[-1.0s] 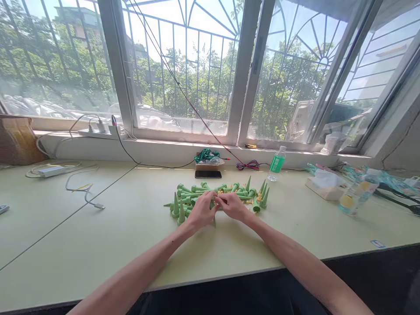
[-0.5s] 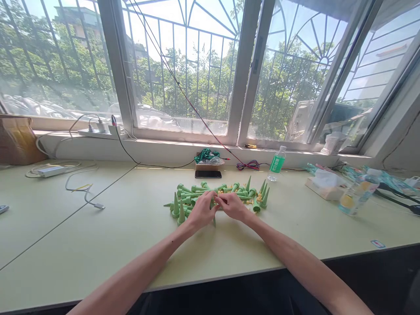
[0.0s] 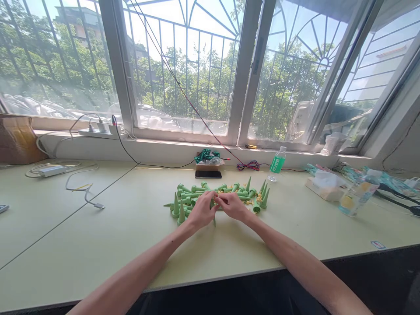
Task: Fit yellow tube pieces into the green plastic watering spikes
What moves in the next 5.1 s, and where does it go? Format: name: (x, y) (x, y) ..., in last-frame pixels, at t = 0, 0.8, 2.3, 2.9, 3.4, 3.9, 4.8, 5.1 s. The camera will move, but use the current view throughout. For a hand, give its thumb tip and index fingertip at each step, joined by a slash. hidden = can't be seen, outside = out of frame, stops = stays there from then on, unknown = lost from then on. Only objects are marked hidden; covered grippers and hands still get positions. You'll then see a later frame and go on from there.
green plastic watering spike: (214, 210) (218, 205) (223, 204) (222, 202) (223, 202) (222, 202) (219, 202) (219, 201)
left hand: (218, 204)/(219, 201) (220, 202)/(219, 194) (223, 200)/(223, 194) (222, 199)/(222, 196) (221, 199)/(221, 196) (222, 200)/(223, 196) (222, 199)/(218, 187) (220, 198)/(217, 187)
right hand: (216, 199)/(224, 207) (219, 191)/(225, 202) (225, 185)/(225, 195) (224, 186)/(225, 197) (223, 187)/(225, 198) (222, 188)/(225, 198) (218, 190)/(222, 198) (215, 193)/(217, 197)

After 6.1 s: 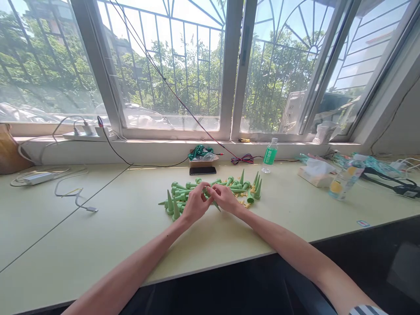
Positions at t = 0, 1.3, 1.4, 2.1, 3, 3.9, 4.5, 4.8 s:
green plastic watering spike: (213, 199) (212, 200) (212, 200) (210, 202) (218, 207) (206, 183) stops
left hand: (213, 196)/(211, 188) (214, 194)/(212, 184) (212, 193)/(211, 185) (206, 205)/(213, 197) (217, 209)/(221, 210) (211, 184)/(208, 186) (208, 182)/(205, 185) (208, 182)/(205, 182)
right hand: (208, 188)/(210, 196) (216, 182)/(217, 180) (218, 180)/(220, 177) (213, 187)/(213, 174) (216, 189)/(211, 178) (210, 198)/(215, 200) (210, 199)/(212, 200) (210, 197)/(207, 190)

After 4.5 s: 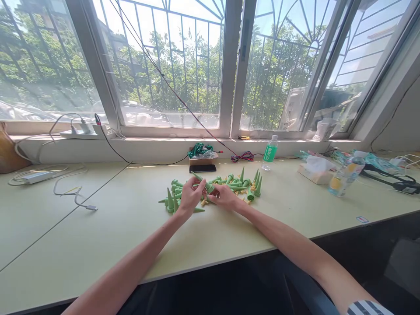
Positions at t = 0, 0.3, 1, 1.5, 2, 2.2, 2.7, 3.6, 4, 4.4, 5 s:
green plastic watering spike: (204, 183) (204, 182) (209, 185) (213, 182) (210, 186) stops
left hand: (208, 180)/(205, 183) (208, 180)/(205, 180) (213, 186)/(216, 180) (212, 188)/(211, 182) (217, 190)/(214, 184) (217, 191)/(213, 182) (213, 190)/(209, 181) stops
right hand: (210, 196)/(212, 197) (210, 195)/(207, 188) (217, 178)/(212, 175) (221, 176)/(217, 171) (214, 184)/(207, 175) (218, 178)/(210, 173) (220, 182)/(217, 182) (216, 191)/(215, 189) (217, 189)/(216, 191) (218, 189)/(216, 189) (219, 183)/(216, 185)

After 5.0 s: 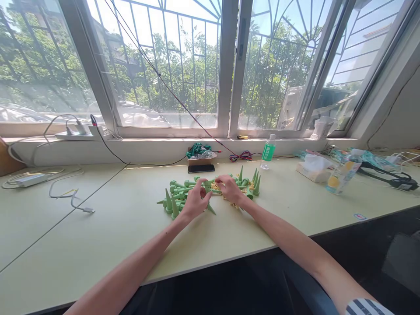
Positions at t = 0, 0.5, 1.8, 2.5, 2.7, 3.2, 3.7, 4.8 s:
left hand: (212, 192)/(210, 183) (213, 193)/(210, 183) (208, 189)/(204, 181) (208, 189)/(206, 180) (210, 190)/(207, 179) (212, 189)/(208, 179) (212, 188)/(209, 183) (207, 184)/(202, 185)
right hand: (217, 183)/(215, 185) (214, 182)/(212, 182) (210, 186)/(208, 180) (210, 185)/(210, 181) (210, 185)/(210, 181) (211, 184)/(211, 182) (211, 184)/(211, 185) (208, 187)/(207, 189)

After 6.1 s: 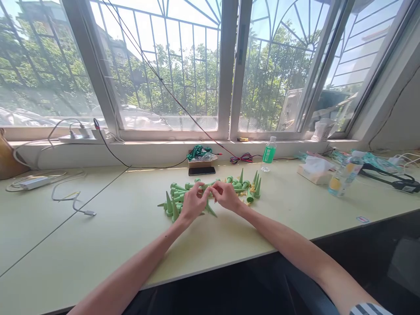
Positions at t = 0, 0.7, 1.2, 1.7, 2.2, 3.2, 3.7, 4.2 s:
right hand: (210, 189)/(212, 194) (210, 187)/(214, 199) (210, 187)/(212, 197) (210, 190)/(212, 197) (210, 184)/(211, 186) stops

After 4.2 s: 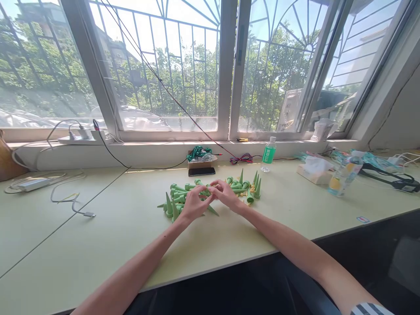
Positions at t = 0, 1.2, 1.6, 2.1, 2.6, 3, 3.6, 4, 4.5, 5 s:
left hand: (216, 194)/(214, 192) (216, 196)/(213, 194) (216, 195)/(212, 195) (216, 196)/(211, 196) (216, 197)/(208, 185) (214, 195)/(211, 186) (211, 192)/(206, 182) (212, 191)/(207, 184) (213, 193)/(207, 187) (213, 194)/(208, 188)
right hand: (209, 188)/(210, 187) (210, 190)/(205, 186) (211, 189)/(204, 186) (213, 188)/(203, 186) (214, 189)/(205, 184) (212, 189)/(208, 183) (210, 185)/(215, 175) (210, 185)/(208, 178) stops

